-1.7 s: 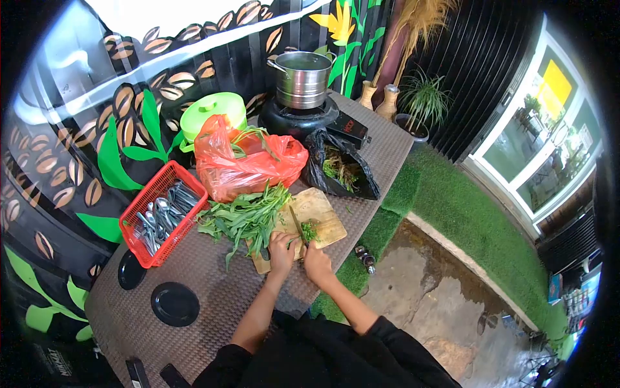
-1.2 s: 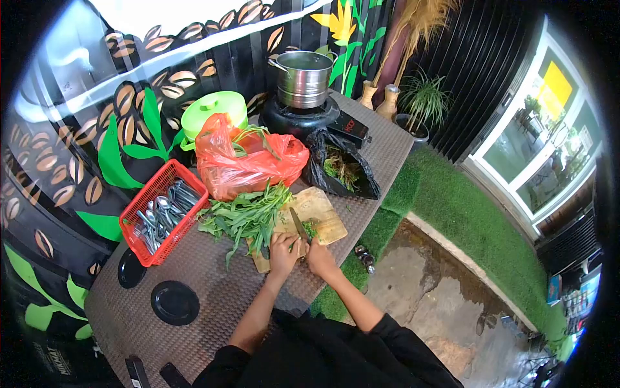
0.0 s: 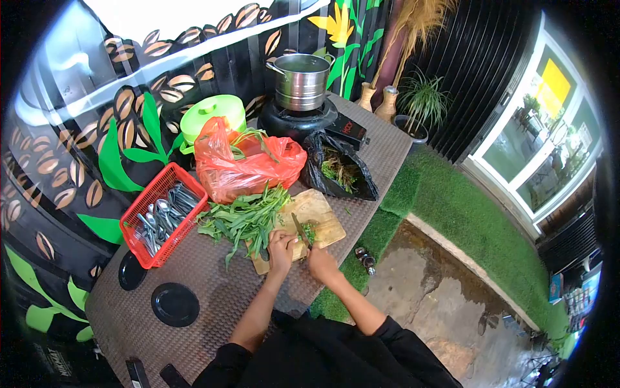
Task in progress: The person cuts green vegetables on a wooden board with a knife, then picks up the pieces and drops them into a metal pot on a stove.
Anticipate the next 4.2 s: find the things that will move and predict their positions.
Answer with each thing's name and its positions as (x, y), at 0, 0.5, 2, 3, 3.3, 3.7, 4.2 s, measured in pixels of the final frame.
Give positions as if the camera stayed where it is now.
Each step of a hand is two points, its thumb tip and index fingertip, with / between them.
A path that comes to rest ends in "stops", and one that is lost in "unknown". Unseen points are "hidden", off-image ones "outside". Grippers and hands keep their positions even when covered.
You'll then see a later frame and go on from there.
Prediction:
right hand: (309, 248)/(316, 246) (302, 250)/(312, 251) (298, 250)/(307, 251) stops

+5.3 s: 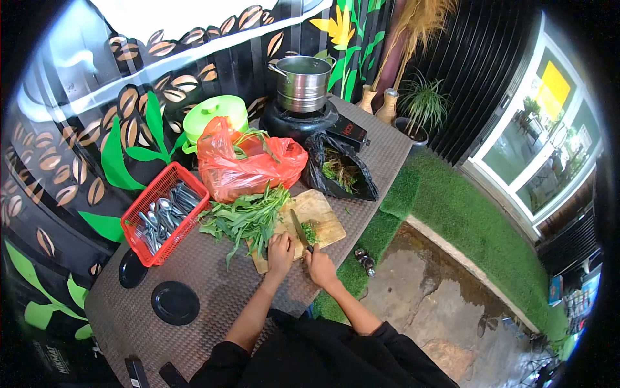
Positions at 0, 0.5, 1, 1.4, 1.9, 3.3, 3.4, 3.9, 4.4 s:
kitchen knife with black handle: (300, 232) (313, 231) (325, 229) (325, 232) (310, 235) (330, 49) (324, 50) (315, 54) (314, 56)
chopped green vegetable pieces: (310, 234) (310, 234) (310, 234) (310, 234) (303, 231) (324, 44) (319, 46) (314, 71) (314, 71)
left hand: (293, 238)/(290, 238) (272, 221)/(276, 213) (284, 221)/(290, 217) (288, 223)/(293, 214) (307, 237)/(306, 221) (321, 50)/(319, 40) (316, 51)/(316, 43) (303, 67)/(305, 64) (301, 63)/(302, 57)
right hand: (307, 250)/(317, 248) (318, 247)/(324, 249) (328, 245)/(334, 247) (327, 246)/(331, 250) (313, 248)/(319, 252) (329, 50)/(332, 59) (324, 53)/(328, 62) (321, 58)/(326, 67) (319, 58)/(323, 67)

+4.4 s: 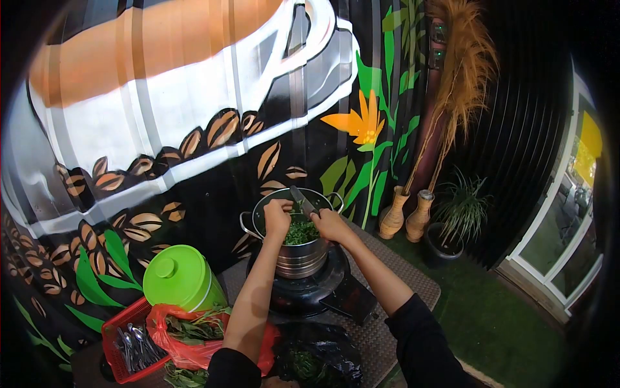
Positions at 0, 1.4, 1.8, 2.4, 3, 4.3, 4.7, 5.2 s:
kitchen knife with black handle: (305, 204) (306, 205) (303, 204) (314, 212) outside outside outside outside
left hand: (289, 211)/(291, 200) (296, 213)/(306, 206) (297, 217)/(297, 214) (293, 247)/(290, 221) outside outside outside outside
right hand: (311, 210)/(319, 221) (314, 211)/(319, 223) (312, 212)/(318, 223) (323, 231)/(332, 228) outside outside outside outside

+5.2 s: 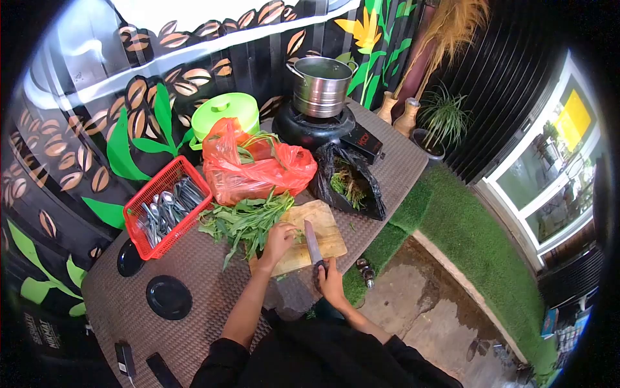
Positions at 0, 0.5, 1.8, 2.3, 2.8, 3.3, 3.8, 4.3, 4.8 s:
kitchen knife with black handle: (314, 248) (306, 248) (342, 64) (341, 65) (344, 64) (346, 85) (323, 192) (332, 222) (297, 229)
left hand: (295, 234)/(296, 224) (298, 235)/(299, 229) (327, 61)/(323, 57) (330, 65)/(333, 62) (335, 63)/(334, 60) (312, 119)/(310, 118) (292, 211)/(295, 207) (285, 205)/(286, 203) (280, 178)/(284, 172)
right hand: (321, 264)/(326, 259) (314, 262)/(316, 258) (351, 69)/(351, 68) (351, 70)/(351, 68) (352, 71)/(353, 66) (358, 102)/(355, 105) (337, 212)/(335, 214) (343, 243)/(341, 243) (307, 237)/(310, 236)

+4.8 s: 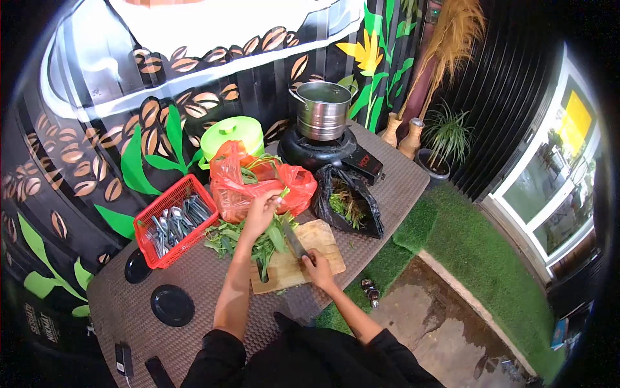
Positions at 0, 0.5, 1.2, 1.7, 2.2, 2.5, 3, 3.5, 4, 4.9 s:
kitchen knife with black handle: (296, 245) (331, 234) (318, 239) (311, 239) (315, 240) (311, 244) (315, 242) (322, 241) (318, 243) (322, 241)
sprig of leafy greens: (271, 228) (295, 243) (316, 266) (311, 262) (307, 255) (297, 262) (318, 262) (321, 257) (318, 263) (323, 259)
left hand: (279, 197)/(283, 191) (302, 214)/(298, 208) (310, 233)/(311, 231) (307, 234)/(308, 231) (296, 233)/(294, 230) (295, 233)/(294, 232) (311, 233)/(305, 233) (313, 242)/(317, 236) (314, 237)/(311, 231) (311, 237)/(310, 231)
right hand: (305, 253)/(308, 253) (338, 252)/(338, 251) (326, 255)/(322, 245) (318, 251)/(317, 240) (317, 240)/(317, 234) (317, 242)/(313, 251) (328, 253)/(324, 247) (333, 255)/(326, 251) (329, 258)/(324, 254) (332, 257)/(328, 249)

